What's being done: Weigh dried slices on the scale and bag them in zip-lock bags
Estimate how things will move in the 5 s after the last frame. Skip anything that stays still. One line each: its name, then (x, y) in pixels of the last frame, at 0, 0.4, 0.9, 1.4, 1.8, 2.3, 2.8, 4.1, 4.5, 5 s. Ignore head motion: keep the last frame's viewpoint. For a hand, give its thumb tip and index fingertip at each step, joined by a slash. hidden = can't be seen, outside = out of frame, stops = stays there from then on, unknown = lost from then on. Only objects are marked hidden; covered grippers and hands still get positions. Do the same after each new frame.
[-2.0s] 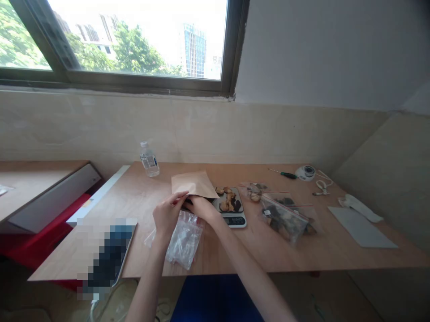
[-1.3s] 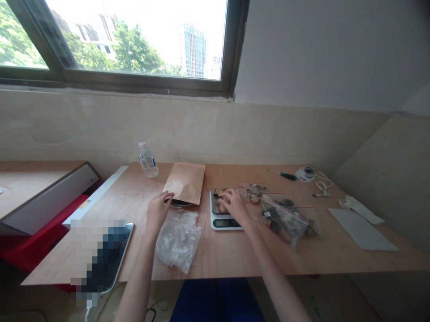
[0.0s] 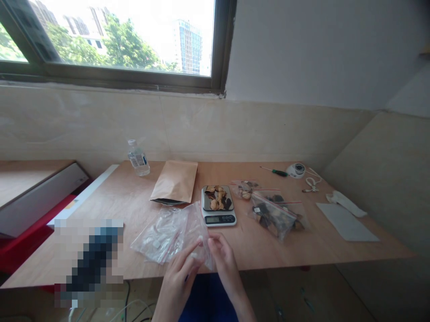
clear zip-lock bag: (195, 234) (202, 248) (202, 231) (200, 219) (204, 224) (206, 228) (195, 221) (205, 222) stops
left hand: (198, 265)/(204, 263) (201, 261)/(197, 243) (183, 241)/(184, 241) (191, 218)/(191, 221) (193, 220)/(193, 223) (195, 223)/(195, 225) (183, 221)/(182, 224) (192, 220)/(192, 226) (188, 221)/(187, 227) (191, 221)/(191, 226)
right hand: (213, 238)/(204, 239) (205, 248)/(199, 252) (224, 225)/(217, 231) (220, 209)/(219, 201) (226, 209)/(221, 200) (230, 207)/(220, 203) (230, 207)/(224, 204) (217, 196)/(213, 187) (212, 203)/(216, 191) (220, 199)/(219, 197)

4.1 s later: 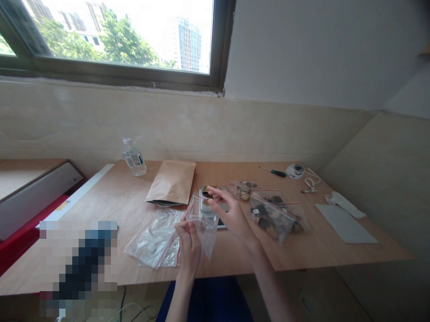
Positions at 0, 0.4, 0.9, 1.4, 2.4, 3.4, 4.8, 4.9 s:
clear zip-lock bag: (202, 224) (199, 225) (201, 226) (204, 224) (199, 224) (187, 223) (202, 224) (207, 225)
pile of dried slices: (210, 193) (212, 195) (214, 194) (218, 193) (211, 195) (186, 215) (204, 225) (208, 227)
left hand: (189, 223)/(188, 229) (185, 224)/(184, 230) (188, 224)/(188, 229) (193, 223)/(194, 225) (188, 221)/(188, 225) (179, 227)/(178, 229) (190, 230)/(186, 223) (189, 225)/(183, 215)
right hand: (215, 198)/(211, 188) (210, 204)/(214, 192) (219, 201)/(218, 198) (220, 193)/(221, 188) (219, 198)/(212, 194) (199, 203)/(201, 187) (218, 218)/(209, 212) (224, 220)/(214, 216)

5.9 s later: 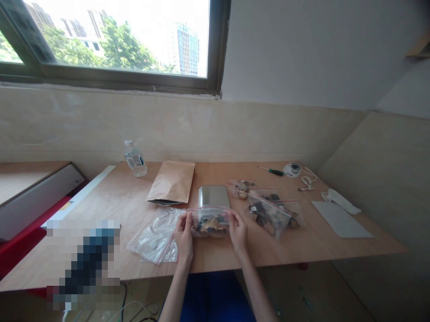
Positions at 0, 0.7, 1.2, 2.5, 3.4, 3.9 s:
clear zip-lock bag: (211, 223) (214, 226) (210, 232) (208, 230) (214, 235) (231, 229)
pile of dried slices: (212, 224) (214, 228) (210, 234) (208, 232) (214, 238) (235, 232)
left hand: (190, 216)/(192, 215) (193, 218)/(193, 217) (199, 226)/(201, 222) (195, 223)/(197, 222) (195, 223)/(197, 223) (201, 216)/(208, 217)
right hand: (230, 214)/(224, 213) (234, 218)/(230, 217) (205, 223)/(205, 223) (213, 220)/(210, 220) (230, 219)/(226, 225) (259, 218)/(253, 220)

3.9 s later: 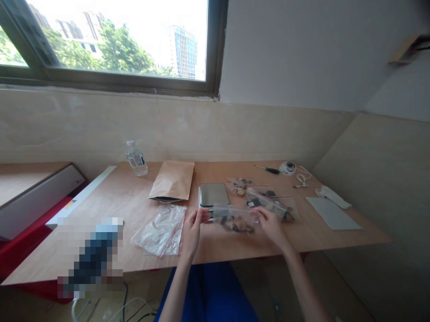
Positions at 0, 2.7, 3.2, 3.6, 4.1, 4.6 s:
brown kraft paper pouch: (173, 182) (183, 187) (183, 187) (183, 184) (181, 176) (182, 178)
clear zip-lock bag: (230, 221) (264, 206) stops
pile of dried slices: (234, 224) (262, 210) stops
left hand: (202, 210)/(208, 212) (179, 199)/(183, 195) (179, 200)/(183, 197) (179, 195)/(184, 192) (174, 179)/(177, 178) (175, 181)/(178, 180)

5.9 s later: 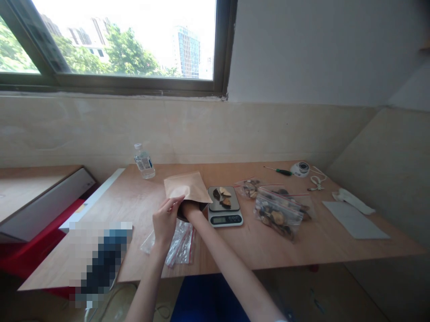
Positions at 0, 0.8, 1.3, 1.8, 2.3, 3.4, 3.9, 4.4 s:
handful of dried slices: hidden (181, 209) (216, 197) stops
left hand: (180, 201)/(184, 198) (178, 201)/(182, 197) (177, 196)/(181, 193) (176, 196)/(180, 193) (175, 193)/(178, 190) (178, 195)/(180, 192) (184, 198)/(187, 194) (186, 199)/(189, 195)
right hand: (176, 201)/(174, 196) (179, 211)/(181, 205) (212, 201)/(213, 197) (227, 192)/(227, 189) (211, 204)/(204, 200) (198, 213)/(191, 215) (193, 201)/(187, 200) (189, 203)/(185, 199)

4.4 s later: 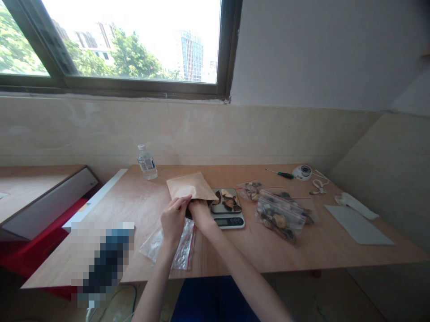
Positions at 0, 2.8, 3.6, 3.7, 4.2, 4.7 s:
small pinch of dried slices: hidden hidden (188, 216) (199, 218) (227, 207) (225, 206)
left hand: (188, 200)/(191, 197) (182, 205)/(186, 201) (180, 204)/(184, 200) (179, 203)/(182, 199) (183, 202)/(185, 199) (174, 204)/(175, 197)
right hand: (190, 204)/(186, 200) (185, 210)/(180, 209) (185, 223)/(184, 216) (202, 222)/(201, 216) (227, 210)/(225, 203) (237, 224)/(231, 218)

